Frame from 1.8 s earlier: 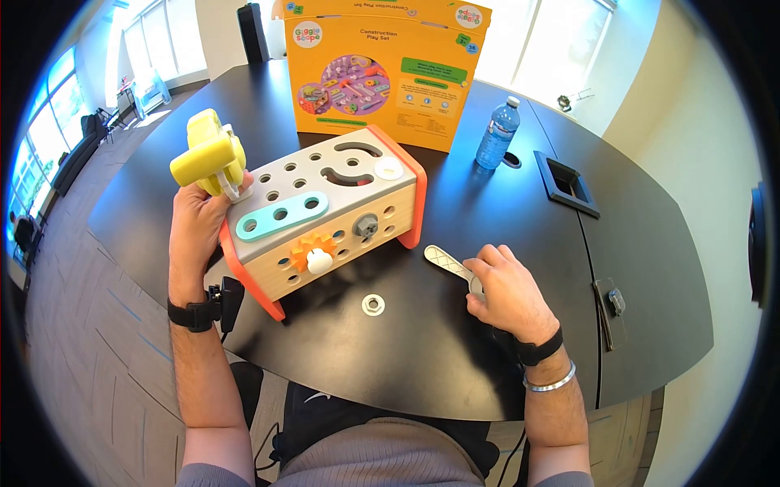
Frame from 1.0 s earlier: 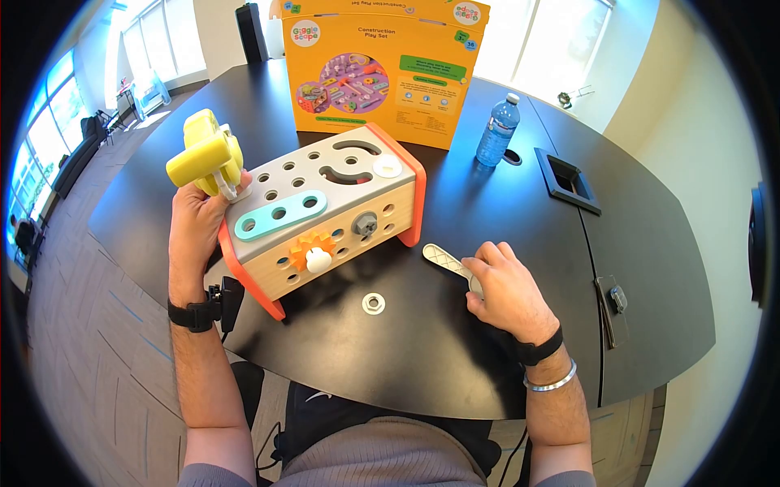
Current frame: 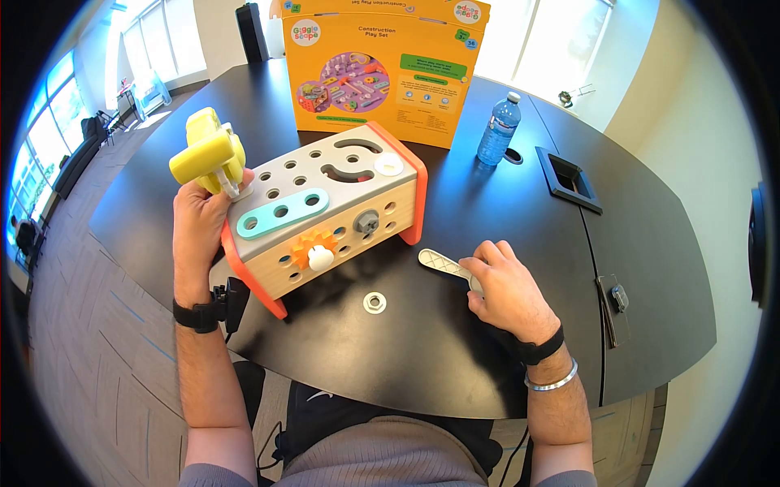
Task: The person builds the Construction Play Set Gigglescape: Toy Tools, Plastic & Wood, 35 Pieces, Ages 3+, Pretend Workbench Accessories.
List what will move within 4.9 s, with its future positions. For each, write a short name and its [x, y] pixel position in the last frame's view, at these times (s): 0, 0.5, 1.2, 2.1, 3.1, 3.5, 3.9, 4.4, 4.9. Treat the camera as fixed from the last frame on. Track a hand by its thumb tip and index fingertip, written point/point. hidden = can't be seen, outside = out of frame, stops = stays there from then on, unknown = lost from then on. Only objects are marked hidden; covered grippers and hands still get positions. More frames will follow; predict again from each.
light gray toy wrench: [455, 269] [454, 270] [453, 270] [451, 272] [400, 263] stops
white plastic toy nut: [374, 303] [374, 303] [374, 303] [374, 303] [374, 303] [365, 305] [340, 304] stops
left hand: [237, 172]/[242, 165] [236, 176]/[244, 165] [236, 175]/[244, 165] [232, 176]/[240, 166] [241, 177]/[237, 172] [232, 175]/[233, 170] [237, 177]/[231, 166] [180, 199]/[168, 186] [391, 462]/[389, 444]
right hand: [476, 289]/[467, 265] [477, 288]/[465, 265] [478, 288]/[464, 265] [475, 288]/[462, 266] [425, 306]/[415, 293] [389, 339]/[375, 320] [377, 343]/[359, 313] [428, 421]/[413, 403] [407, 467]/[406, 460]

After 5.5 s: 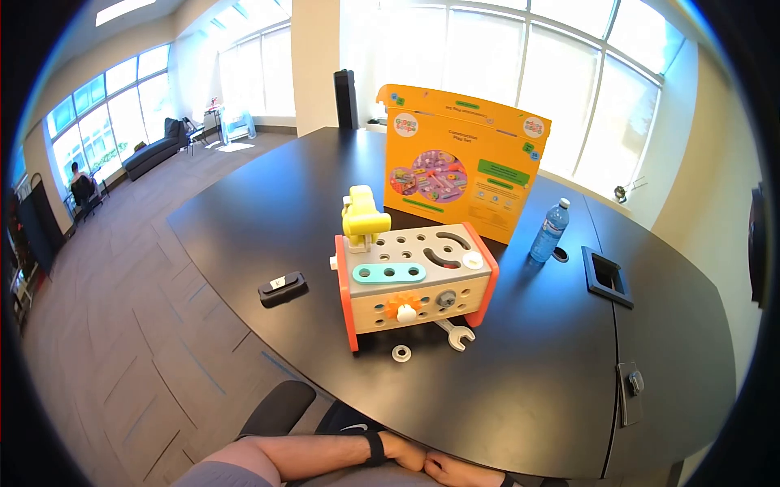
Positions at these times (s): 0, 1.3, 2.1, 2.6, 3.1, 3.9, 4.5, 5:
left hand: [418, 462]/[427, 458] [428, 446]/[430, 439] stops

